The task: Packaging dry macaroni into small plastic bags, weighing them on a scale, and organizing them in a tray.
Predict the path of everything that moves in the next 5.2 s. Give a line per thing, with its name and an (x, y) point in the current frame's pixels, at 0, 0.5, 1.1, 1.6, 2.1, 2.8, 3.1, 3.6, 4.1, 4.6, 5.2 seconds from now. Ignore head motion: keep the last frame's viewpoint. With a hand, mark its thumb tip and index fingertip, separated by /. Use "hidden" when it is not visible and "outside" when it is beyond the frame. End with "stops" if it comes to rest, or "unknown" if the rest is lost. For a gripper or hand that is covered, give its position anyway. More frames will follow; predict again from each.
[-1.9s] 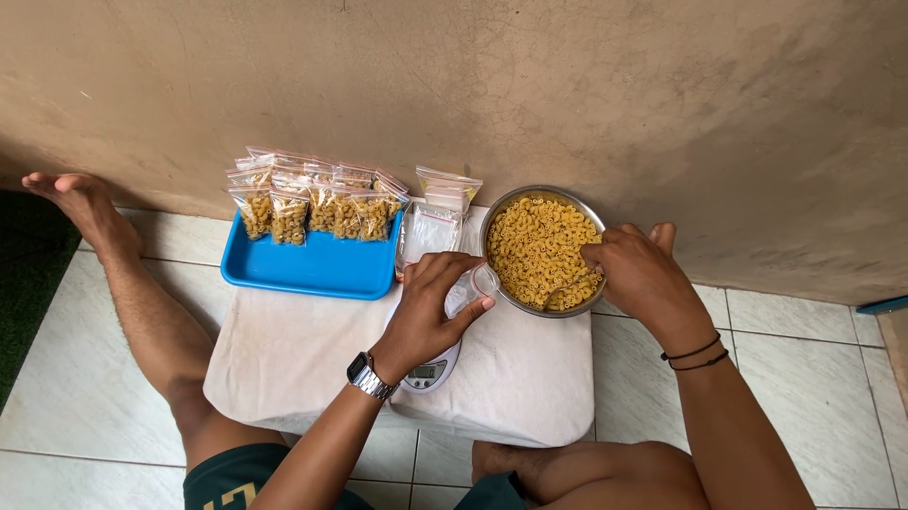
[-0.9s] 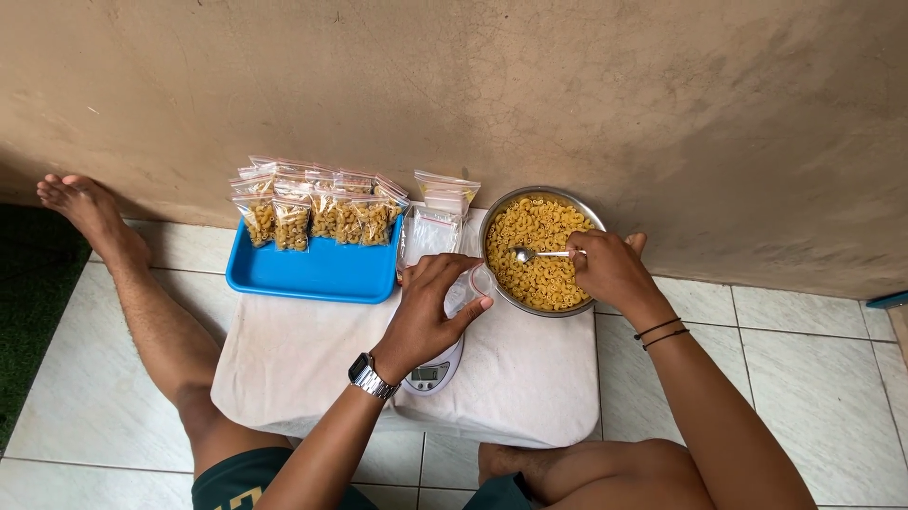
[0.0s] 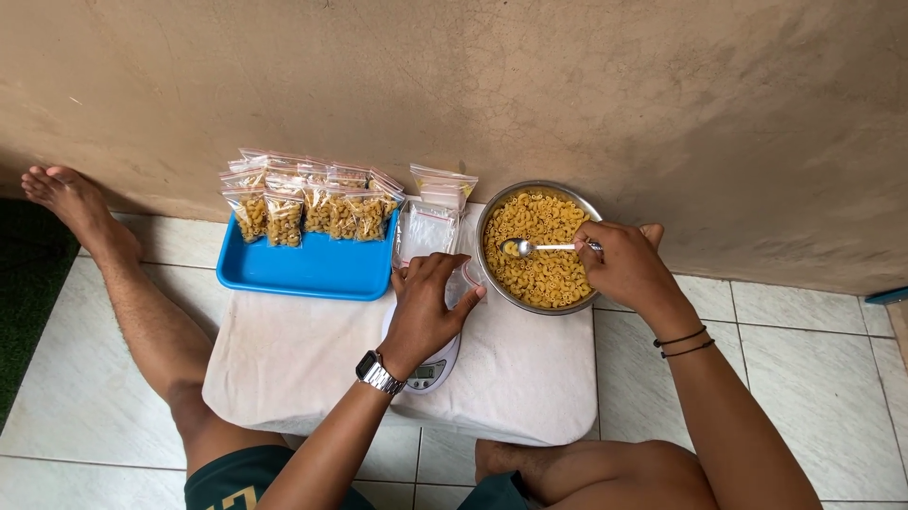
metal spoon: (549, 246) (540, 228) (548, 245) (548, 248) (555, 250) (534, 238) (553, 247) (559, 252) (527, 254) (555, 252) (568, 248)
right hand: (588, 250)/(578, 255) (582, 237)/(567, 235) (585, 254)/(570, 251) (582, 257)/(570, 257) (586, 258)/(574, 259) (575, 251)/(560, 245) (590, 260)/(573, 255) (588, 262)/(575, 257) (568, 265)/(551, 260) (594, 265)/(571, 258) (598, 259)/(583, 255)

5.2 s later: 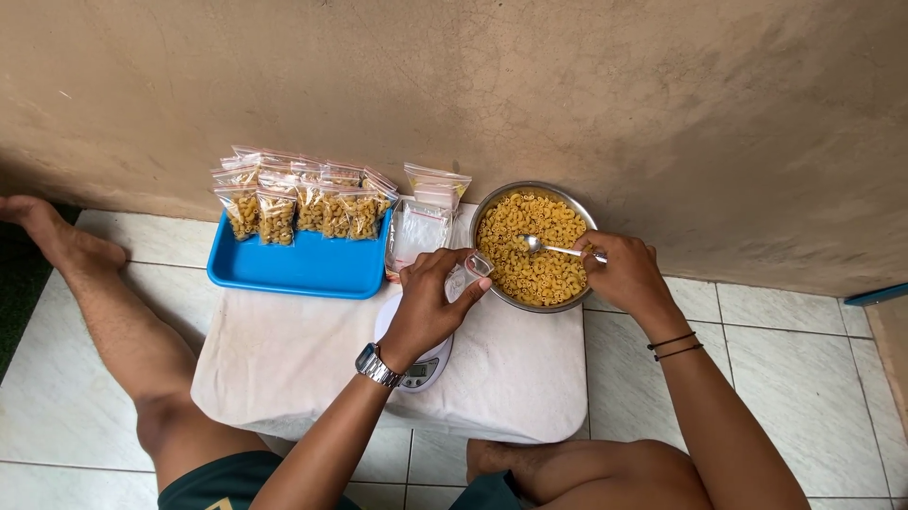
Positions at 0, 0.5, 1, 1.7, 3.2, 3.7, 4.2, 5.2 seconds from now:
metal spoon: (560, 249) (527, 248) (549, 254) (555, 253) (545, 260) (555, 245) (548, 237) (560, 250)
right hand: (590, 260)/(575, 256) (567, 260)/(551, 252) (590, 266)/(569, 262) (586, 268)/(571, 261) (577, 271)/(562, 268) (589, 261)/(574, 254) (591, 255)/(572, 247) (598, 265)/(581, 261)

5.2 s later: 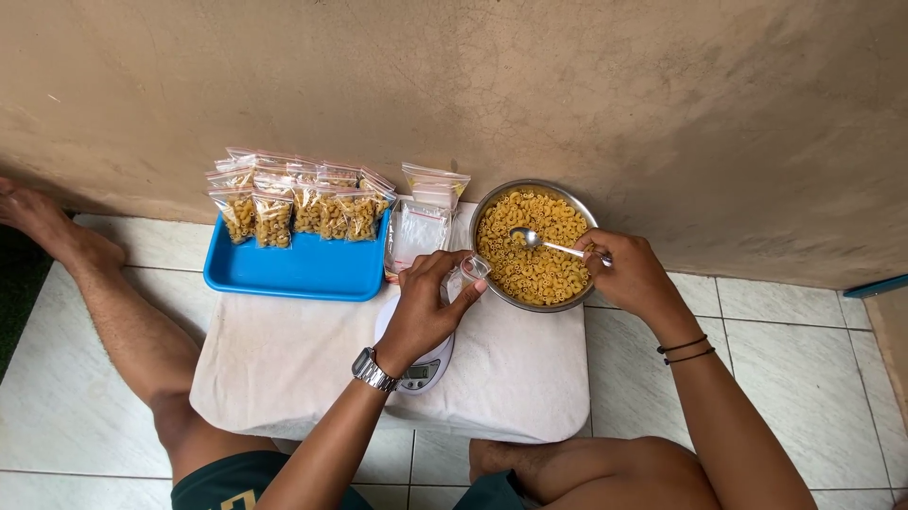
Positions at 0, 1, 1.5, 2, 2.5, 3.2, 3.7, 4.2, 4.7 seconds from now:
metal spoon: (558, 246) (555, 260) (559, 263) (538, 257) (552, 254) (557, 257) (541, 244) (552, 268) (557, 258)
right hand: (597, 261)/(579, 258) (601, 283)/(581, 269) (596, 276)/(581, 273) (577, 271)/(558, 265) (599, 273)/(582, 267) (594, 274)/(579, 271) (589, 263)/(568, 257) (588, 279)/(573, 279) (593, 274)/(576, 271)

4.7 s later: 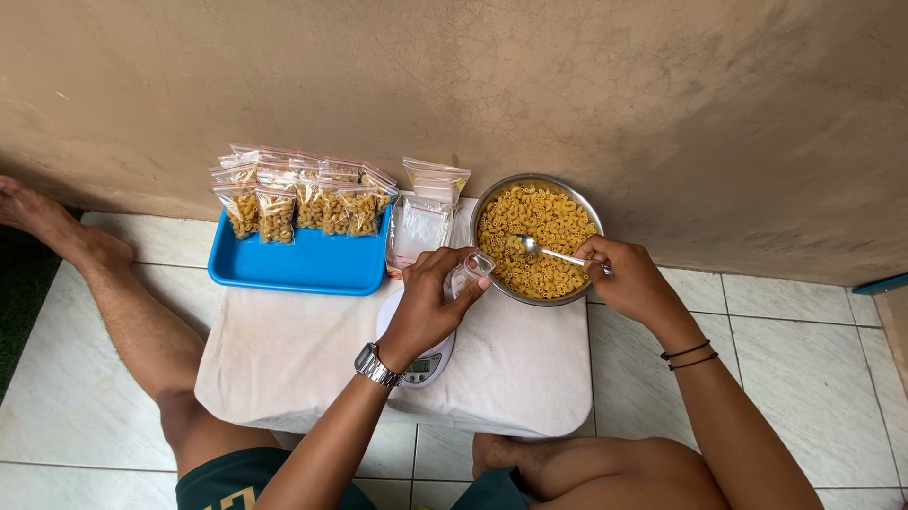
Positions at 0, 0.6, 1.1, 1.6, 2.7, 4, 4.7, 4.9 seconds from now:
metal spoon: (559, 255) (523, 258) (554, 242) (548, 259) (554, 240) (531, 249) (551, 262) (558, 254)
right hand: (595, 270)/(578, 267) (570, 267)/(552, 263) (597, 259)/(583, 254) (587, 274)/(568, 268) (601, 261)/(580, 252) (582, 264)/(557, 259) (591, 278)/(574, 277) (598, 270)/(581, 267)

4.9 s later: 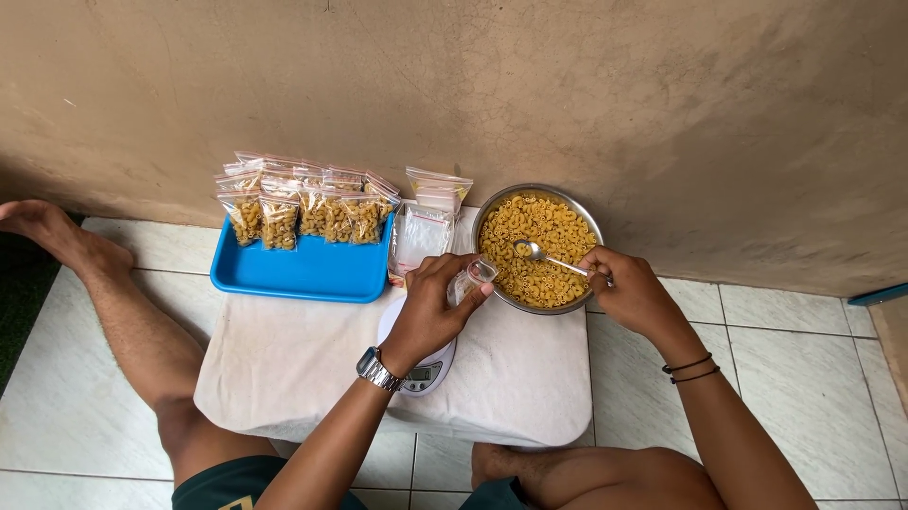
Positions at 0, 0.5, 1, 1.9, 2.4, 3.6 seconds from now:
metal spoon: (559, 262) (542, 249) (553, 274) (534, 267) (555, 276) (555, 251)
right hand: (599, 278)/(582, 275) (590, 266)/(568, 262) (592, 287)/(579, 288) (581, 281)/(561, 278) (598, 284)/(587, 289) (604, 270)/(586, 268)

